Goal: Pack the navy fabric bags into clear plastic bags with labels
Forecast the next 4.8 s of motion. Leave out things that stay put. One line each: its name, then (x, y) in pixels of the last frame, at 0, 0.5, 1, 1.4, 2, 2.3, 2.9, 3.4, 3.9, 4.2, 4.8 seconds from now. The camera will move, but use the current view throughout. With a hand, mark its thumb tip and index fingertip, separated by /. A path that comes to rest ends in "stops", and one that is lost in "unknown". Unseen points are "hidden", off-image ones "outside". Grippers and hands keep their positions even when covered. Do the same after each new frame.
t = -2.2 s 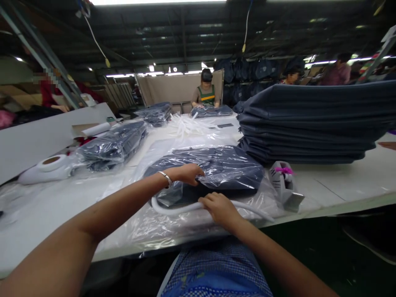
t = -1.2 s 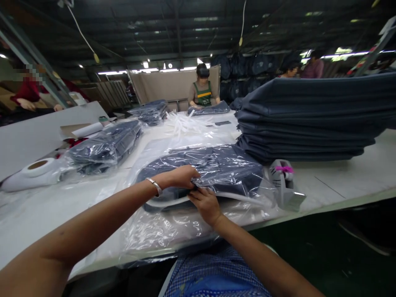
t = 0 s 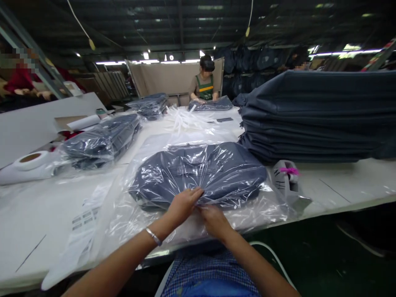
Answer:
navy fabric bag in clear plastic bag: (198, 175) (201, 177) (207, 180) (206, 178) (202, 179) (196, 178) (190, 179) (189, 179) (192, 179) (197, 180) (217, 175)
left hand: (193, 202)/(204, 191) (194, 214)/(204, 203) (130, 225)/(124, 206) (105, 263)/(119, 243) (168, 195)/(165, 180) (168, 204)/(178, 196) (164, 210)/(174, 199) (165, 210)/(174, 198) (165, 210)/(174, 198) (166, 209)/(175, 199) (125, 223)/(130, 207)
right hand: (204, 217)/(192, 210) (224, 182)/(225, 171) (227, 188)/(229, 175) (228, 189)/(228, 176) (232, 190)/(231, 176) (231, 192)/(229, 180) (294, 216)/(292, 208) (299, 215)/(295, 210) (304, 232)/(300, 226) (329, 236)/(330, 226) (224, 194)/(221, 180)

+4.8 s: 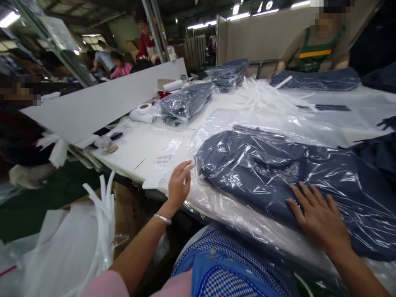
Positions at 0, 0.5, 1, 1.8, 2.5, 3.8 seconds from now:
navy fabric bag in clear plastic bag: (285, 177) (278, 178) (282, 175) (272, 177) (262, 173) (261, 172)
left hand: (187, 177)/(194, 166) (170, 192)/(172, 186) (158, 184)/(158, 178) (217, 174)/(224, 166) (221, 186)/(229, 184) (231, 211)/(227, 198)
right hand: (292, 205)/(293, 186) (294, 208)/(292, 188) (292, 207)/(292, 188) (288, 199)/(288, 185) (293, 232)/(284, 217) (309, 272)/(294, 260)

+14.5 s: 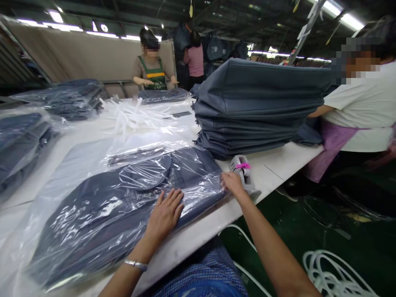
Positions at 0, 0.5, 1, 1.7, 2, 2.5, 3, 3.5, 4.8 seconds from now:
navy fabric bag in clear plastic bag: (142, 202) (136, 205) (136, 203) (140, 201) (136, 202) (138, 201) (138, 201) (138, 201) (138, 194)
left hand: (182, 206)/(184, 193) (177, 205)/(181, 193) (177, 203)/(178, 196) (176, 199)/(175, 200) (176, 194)/(175, 197) stops
right hand: (222, 174)/(220, 180) (213, 181)/(209, 171) (209, 184)/(207, 186) (208, 183)/(208, 183) (205, 181)/(207, 180) (218, 161)/(215, 161) (215, 170)/(219, 172) (223, 163)/(223, 163) (257, 205)/(258, 209)

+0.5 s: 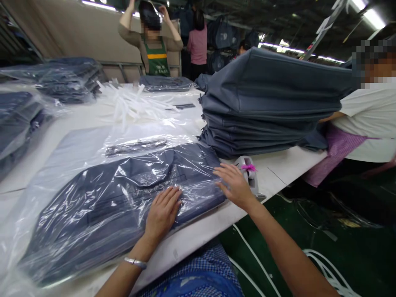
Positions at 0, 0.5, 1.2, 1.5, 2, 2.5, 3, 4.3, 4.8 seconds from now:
navy fabric bag in clear plastic bag: (136, 202) (136, 199) (141, 198) (136, 198) (138, 197) (137, 196) (138, 197) (138, 190) (132, 198)
piece of clear tape: hidden hidden hidden hidden hidden hidden hidden (257, 206) (230, 191)
left hand: (178, 203)/(183, 192) (178, 201)/(179, 194) (178, 197)/(176, 198) (178, 192)/(176, 195) stops
right hand: (218, 182)/(213, 172) (212, 185)/(210, 186) (211, 182)/(211, 182) (208, 180)/(210, 179) (223, 161)/(219, 160) (218, 169)/(222, 171) (227, 163)/(227, 162) (260, 208)/(260, 212) (231, 193)/(234, 194)

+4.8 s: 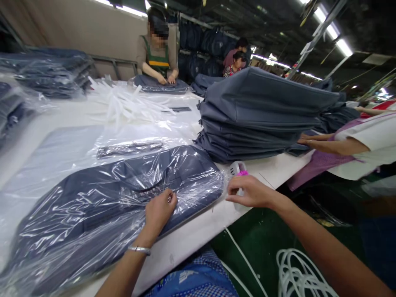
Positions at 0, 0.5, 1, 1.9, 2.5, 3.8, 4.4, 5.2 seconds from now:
navy fabric bag in clear plastic bag: (127, 202) (126, 204) (127, 204) (127, 206) (147, 196) (155, 192) (150, 193) hidden
piece of clear tape: (226, 196) (206, 180) (206, 178) (202, 174) hidden hidden hidden hidden
left hand: (174, 195)/(171, 199) (174, 196)/(172, 200) (174, 196)/(172, 201) (174, 195)/(172, 200) (176, 192)/(174, 195) (86, 238)/(76, 244) (92, 232)/(86, 233) unknown
right hand: (228, 197)/(230, 198) (208, 182)/(210, 180) (210, 178)/(209, 180) (204, 177)/(204, 174) (189, 192)/(188, 178) (191, 191)/(189, 179) (192, 187)/(187, 177) (257, 191)/(255, 189)

